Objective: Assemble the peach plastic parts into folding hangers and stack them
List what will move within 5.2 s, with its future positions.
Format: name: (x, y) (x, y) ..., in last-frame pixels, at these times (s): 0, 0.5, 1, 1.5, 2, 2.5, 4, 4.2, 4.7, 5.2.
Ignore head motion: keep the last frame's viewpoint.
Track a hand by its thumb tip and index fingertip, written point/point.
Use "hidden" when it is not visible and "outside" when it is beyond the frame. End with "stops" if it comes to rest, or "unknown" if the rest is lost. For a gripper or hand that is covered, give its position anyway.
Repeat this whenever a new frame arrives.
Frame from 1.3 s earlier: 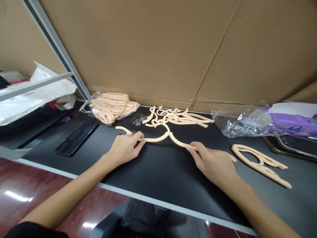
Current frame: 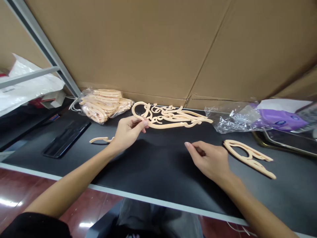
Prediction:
peach folding hanger: (148, 124) (157, 140) (159, 142) (156, 145) (157, 145) (158, 148) (173, 152) (170, 154) (174, 160) (179, 153)
left hand: (149, 123)/(148, 127) (159, 138)/(159, 142) (159, 142)/(159, 143) (121, 129)/(114, 132) (136, 149)/(144, 144) (136, 144)/(134, 136) (181, 153)/(172, 145) (178, 145)/(172, 147) (180, 163)/(182, 157) (176, 176)/(178, 139)
right hand: (188, 143)/(190, 149) (187, 142)/(180, 140) (174, 156)/(168, 154) (174, 159)/(167, 156) (174, 158)/(167, 157) (175, 159)/(168, 157) (183, 144)/(181, 148) (180, 150)/(175, 145) (183, 146)/(173, 140) (187, 141)/(181, 138)

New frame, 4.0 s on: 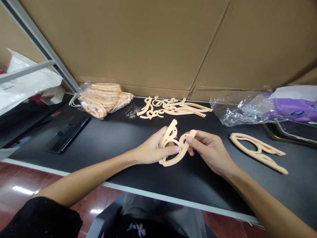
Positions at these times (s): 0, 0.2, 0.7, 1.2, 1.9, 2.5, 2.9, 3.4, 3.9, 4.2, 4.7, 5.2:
peach folding hanger: (173, 147) (171, 150) (178, 157) (184, 149) (179, 152) (240, 157) (237, 152) (237, 156) stops
peach plastic hanger arm: (145, 108) (145, 108) (145, 108) (145, 108) (145, 108) (145, 108) (145, 108) (145, 108) (145, 108) (145, 115) (146, 120) (146, 118)
small curved peach hanger extension: (147, 117) (147, 117) (147, 117) (147, 117) (147, 117) (147, 117) (147, 117) (147, 117) (147, 117) (150, 122) (153, 125) (166, 136)
small curved peach hanger extension: (156, 113) (156, 113) (156, 113) (156, 113) (156, 113) (156, 113) (156, 113) (156, 113) (156, 113) (157, 115) (158, 119) (170, 129)
left hand: (182, 148)/(173, 140) (179, 140)/(174, 142) (181, 158)/(184, 152) (177, 171)/(179, 134) (170, 166)/(176, 137) (170, 162)/(176, 142) (164, 150)/(169, 133) (147, 126)/(149, 122) (141, 120)/(144, 116) (142, 121)/(146, 119) (148, 124)/(152, 121) (156, 134)/(166, 133)
right hand: (185, 138)/(183, 143) (181, 145)/(176, 139) (185, 140)/(174, 134) (189, 135)/(183, 132) (182, 165)/(181, 141) (241, 166)/(245, 145) (238, 161)/(236, 138) (171, 144)/(170, 131) (168, 143)/(167, 131) (168, 143)/(167, 130) (168, 143)/(168, 130) (171, 139)/(167, 128)

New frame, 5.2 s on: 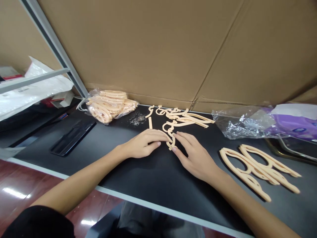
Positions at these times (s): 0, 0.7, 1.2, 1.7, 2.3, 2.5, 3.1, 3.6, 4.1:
peach plastic hanger hook: (160, 111) (160, 111) (160, 111) (160, 111) (156, 112) (158, 110) (159, 164) (168, 146) (162, 136)
left hand: (159, 142)/(170, 142) (142, 132)/(154, 130) (148, 133)/(157, 133) (147, 132)/(158, 132) (147, 134)/(158, 134) (147, 134)/(159, 134) (147, 131)/(157, 130) (171, 149)/(175, 137) (167, 143)/(164, 127)
right hand: (174, 149)/(171, 137) (176, 152)/(172, 148) (175, 152)/(169, 146) (174, 126)/(171, 127) (158, 116)/(157, 117) (161, 108)/(159, 111) (167, 149)/(167, 156) (177, 135)/(174, 138) (162, 151)/(163, 156)

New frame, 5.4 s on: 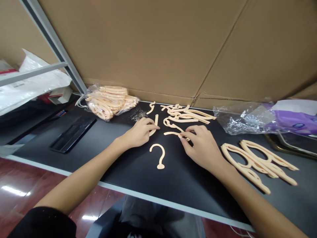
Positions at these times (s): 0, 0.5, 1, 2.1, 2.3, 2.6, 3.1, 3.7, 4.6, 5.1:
peach plastic hanger arm: (155, 127) (156, 133) (149, 116) (167, 135) (174, 135) (183, 136) (177, 135) (172, 146) (167, 150) (176, 157)
peach plastic hanger hook: (160, 153) (160, 153) (160, 153) (160, 153) (160, 153) (160, 158) (159, 154) (167, 130) (160, 132) (165, 126)
left hand: (151, 130)/(160, 129) (157, 133)/(156, 134) (147, 112)/(146, 110) (171, 139)/(169, 138) (169, 147)/(166, 137) (164, 160)/(158, 151) (157, 147)/(156, 148) (164, 129)/(160, 127) (169, 135)/(172, 137) (173, 137)/(176, 139)
right hand: (183, 138)/(180, 136) (181, 139)/(178, 137) (178, 140)/(175, 138) (175, 141)/(172, 135) (178, 141)/(173, 137) (180, 138)/(178, 136) (179, 137)/(178, 146) (171, 147)/(167, 152) (171, 152)/(163, 152) (169, 149)/(164, 153)

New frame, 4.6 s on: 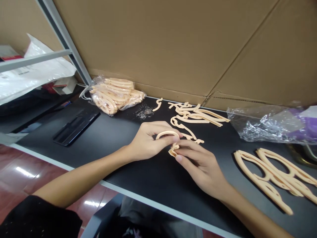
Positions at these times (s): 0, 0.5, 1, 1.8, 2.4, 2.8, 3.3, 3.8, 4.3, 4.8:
peach plastic hanger arm: (175, 154) (185, 164) (193, 163) (187, 158) (195, 162) (195, 162) (200, 165) (203, 164) (200, 164) (200, 169)
peach plastic hanger hook: (171, 136) (176, 127) (190, 124) (187, 125) (186, 125) (188, 124) (191, 126) (201, 136) (191, 124) (192, 126)
left hand: (178, 138)/(181, 141) (183, 140)/(185, 141) (182, 143)/(185, 140) (175, 140)/(180, 142) (172, 135)/(174, 136) (173, 136)/(174, 136) (176, 140)/(179, 141) (178, 144)/(180, 149) (174, 136)/(176, 137) (176, 138)/(177, 139)
right hand: (178, 156)/(170, 156) (177, 153)/(171, 157) (181, 145)/(177, 154) (179, 146)/(171, 149) (182, 145)/(175, 148) (180, 146)/(184, 160) (182, 152)/(186, 163) (186, 146)/(191, 161) (184, 145)/(181, 156) (182, 147)/(180, 159)

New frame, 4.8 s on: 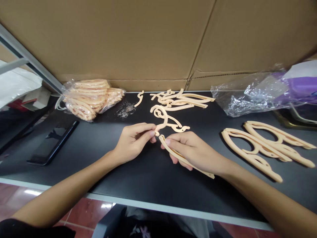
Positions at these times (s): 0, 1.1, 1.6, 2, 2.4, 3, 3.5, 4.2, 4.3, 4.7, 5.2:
peach plastic hanger arm: (184, 160) (170, 157) (168, 159) (170, 162) (175, 163) (189, 167) (189, 165) (173, 144) (172, 147) (169, 155) (171, 145)
peach plastic hanger hook: (164, 118) (172, 129) (171, 133) (173, 134) (172, 134) (174, 132) (178, 133) (164, 126) (165, 128) (167, 138) (143, 125)
left hand: (156, 133)/(158, 133) (161, 141)/(161, 144) (159, 148)/(160, 150) (159, 150)/(161, 153) (158, 148)/(161, 152) (161, 148)/(161, 157) (165, 150)/(163, 155) (155, 131)/(156, 129) (156, 132)/(154, 126) (163, 152)/(168, 131) (151, 132)/(150, 118)
right hand: (163, 141)/(164, 153) (166, 150)/(180, 165) (165, 155)/(181, 169) (164, 154)/(182, 168) (166, 153)/(180, 169) (166, 155)/(171, 169) (165, 153)/(168, 166) (175, 143)/(175, 148) (175, 146)/(174, 149) (170, 153)/(167, 158) (173, 144)/(171, 145)

